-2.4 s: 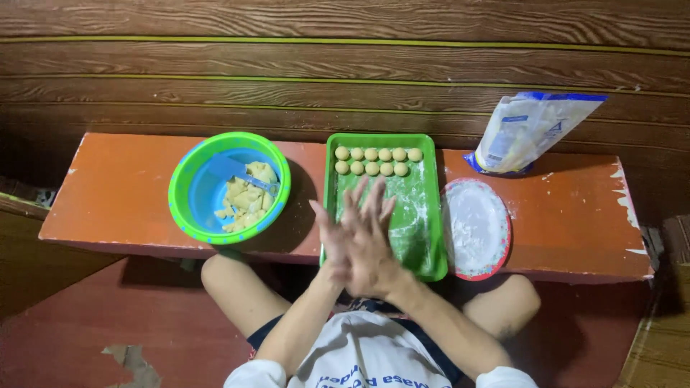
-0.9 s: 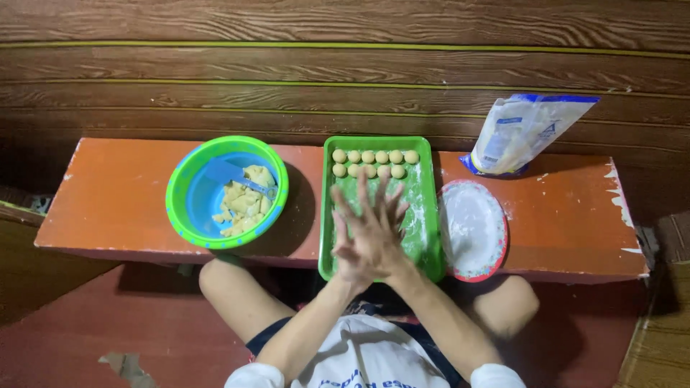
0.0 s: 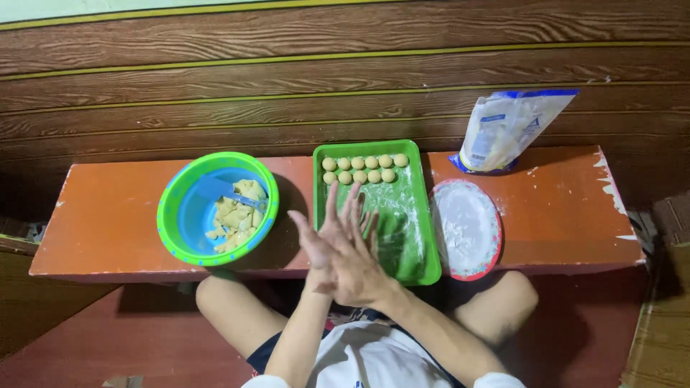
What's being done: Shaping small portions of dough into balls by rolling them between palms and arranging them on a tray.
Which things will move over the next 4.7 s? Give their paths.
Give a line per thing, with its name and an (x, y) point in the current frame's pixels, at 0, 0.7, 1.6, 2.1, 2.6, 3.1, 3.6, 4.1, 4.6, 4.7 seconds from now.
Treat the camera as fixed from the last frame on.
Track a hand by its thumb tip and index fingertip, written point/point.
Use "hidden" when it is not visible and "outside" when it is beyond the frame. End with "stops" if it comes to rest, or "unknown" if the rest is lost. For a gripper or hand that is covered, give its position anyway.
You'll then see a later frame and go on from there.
left hand: (286, 213)/(334, 179) (319, 236)/(353, 208) (285, 222)/(336, 188) (286, 219)/(335, 203) (306, 221)/(350, 194) (305, 231)/(365, 206) (303, 239)/(357, 205) (279, 224)/(335, 193) (318, 281)/(328, 205) (308, 229)/(366, 215)
right hand: (308, 294)/(302, 225) (305, 294)/(304, 235) (319, 300)/(306, 237) (324, 259)/(326, 199) (312, 296)/(308, 231) (316, 269)/(314, 206) (301, 294)/(295, 227) (321, 280)/(318, 218) (310, 285)/(311, 222) (316, 264)/(324, 208)

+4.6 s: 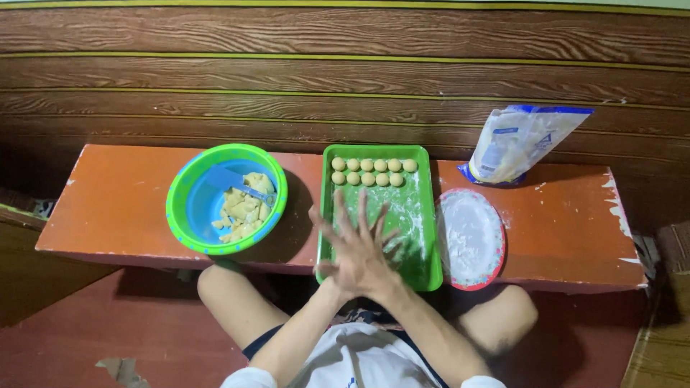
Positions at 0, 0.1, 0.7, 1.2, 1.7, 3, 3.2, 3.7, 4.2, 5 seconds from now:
small round dough ball: hidden hidden hidden hidden hidden (353, 229) (355, 231) (376, 217) (368, 216) (360, 231)
left hand: (325, 272)/(339, 198) (316, 221)/(375, 210) (327, 217)/(367, 191) (304, 214)/(350, 187) (304, 209)/(360, 192) (300, 192)/(351, 166) (302, 194)/(355, 168) (365, 217)/(377, 206) (362, 214)/(370, 197) (327, 210)/(353, 191)
right hand: (315, 275)/(320, 213) (322, 256)/(334, 200) (319, 293)/(310, 232) (331, 266)/(335, 204) (331, 267)/(336, 204) (346, 242)/(353, 211) (345, 244)/(354, 215) (371, 229)/(380, 202) (364, 225)/(368, 197) (308, 286)/(301, 221)

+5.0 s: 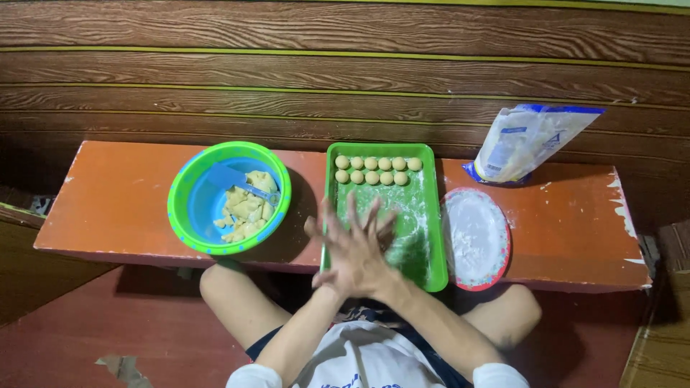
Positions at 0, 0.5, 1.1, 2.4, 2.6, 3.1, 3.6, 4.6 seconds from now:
small round dough ball: (355, 233) (352, 244) (358, 235) (375, 223) (375, 224) (428, 201) (413, 174) (408, 170)
left hand: (330, 210)/(356, 192) (313, 205)/(363, 187) (308, 197)/(361, 170) (374, 220)/(384, 221) (366, 219)/(380, 224) (345, 223)/(353, 220) (365, 240)/(363, 229) (367, 243)/(367, 236)
right hand: (310, 287)/(304, 222) (351, 212)/(353, 183) (355, 247)/(365, 220) (374, 239)/(381, 206) (373, 236)/(383, 206) (415, 204)/(428, 193) (410, 183)/(411, 170) (409, 180)/(410, 170)

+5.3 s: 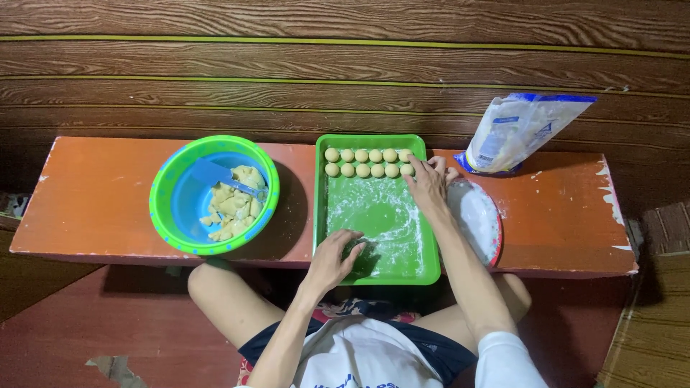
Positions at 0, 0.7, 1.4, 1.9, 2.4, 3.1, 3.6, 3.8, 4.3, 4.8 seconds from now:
small round dough ball: (406, 170) (377, 176) stops
blue plastic spatula: (223, 176) (223, 176) (218, 166) (220, 167) (219, 167) (215, 162) (214, 163) (215, 162) (212, 162) (212, 170)
left hand: (362, 245)/(362, 237) (299, 215)/(298, 208) (225, 235)/(215, 201) (235, 226)/(227, 216) (242, 236)/(228, 225) (235, 221)/(230, 224) (231, 222)/(224, 218) (222, 210)/(222, 216) (183, 175)/(203, 188) (203, 176)/(199, 183)
right hand: (404, 174)/(408, 156) (377, 166)/(377, 153) (252, 181)/(236, 168) (250, 177)/(237, 168) stops

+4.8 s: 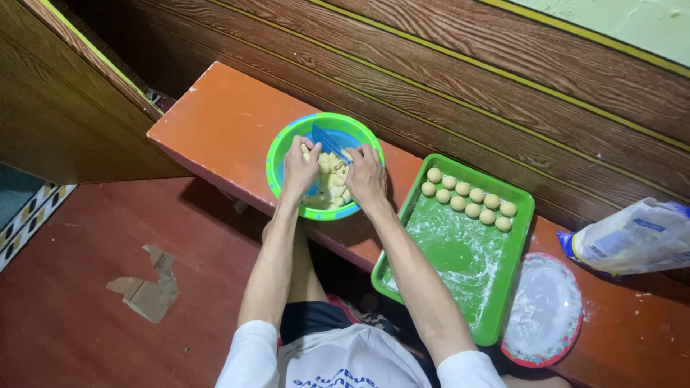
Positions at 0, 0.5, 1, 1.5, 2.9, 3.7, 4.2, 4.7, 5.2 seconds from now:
small lump of dough: (306, 152) (329, 158) (327, 154) (326, 155) (360, 148) (356, 153) (355, 153) (357, 154) (335, 151)
blue plastic spatula: (331, 144) (328, 147) (319, 143) (309, 148) (311, 166) stops
left hand: (320, 146)/(313, 150) (333, 160)/(332, 162) (334, 152)/(339, 140) (317, 131)/(326, 142) (326, 137)/(336, 143) (324, 138)/(340, 143) (327, 139)/(341, 146) (366, 166)/(360, 135) (332, 145)/(340, 151)
right hand: (353, 164)/(347, 151) (353, 165)/(345, 149) (347, 168)/(344, 150) (346, 168)/(345, 150) (355, 148)/(354, 152) (349, 152)/(349, 158) (351, 157)/(351, 139) (365, 146)/(362, 126) (366, 140)/(353, 131)

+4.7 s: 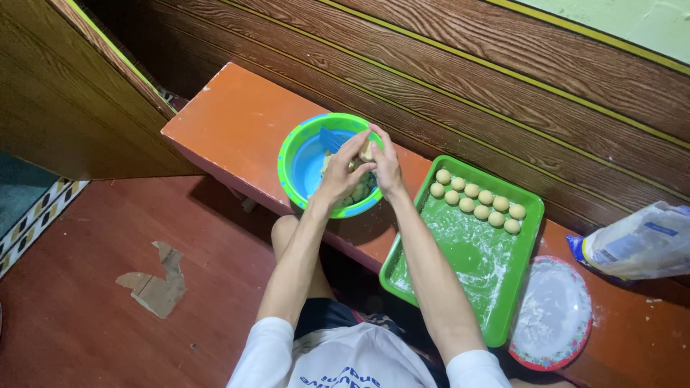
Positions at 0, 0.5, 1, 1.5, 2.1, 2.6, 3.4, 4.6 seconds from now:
small lump of dough: (367, 152) (345, 147) (350, 151) (340, 141) (332, 147) (344, 156) (388, 153) (477, 261)
left hand: (376, 163)/(371, 132) (342, 141)/(350, 147) (347, 145)/(357, 140) (349, 147)/(341, 127) (345, 137)/(337, 137) (325, 134)/(360, 148) (349, 143)/(352, 139) (467, 255)/(471, 240)
right hand: (375, 145)/(372, 125) (376, 138)/(363, 129) (366, 146)/(361, 133) (370, 145)/(371, 128) (365, 149)/(365, 134) (338, 173)/(342, 138) (372, 155)/(385, 137) (494, 256)/(488, 239)

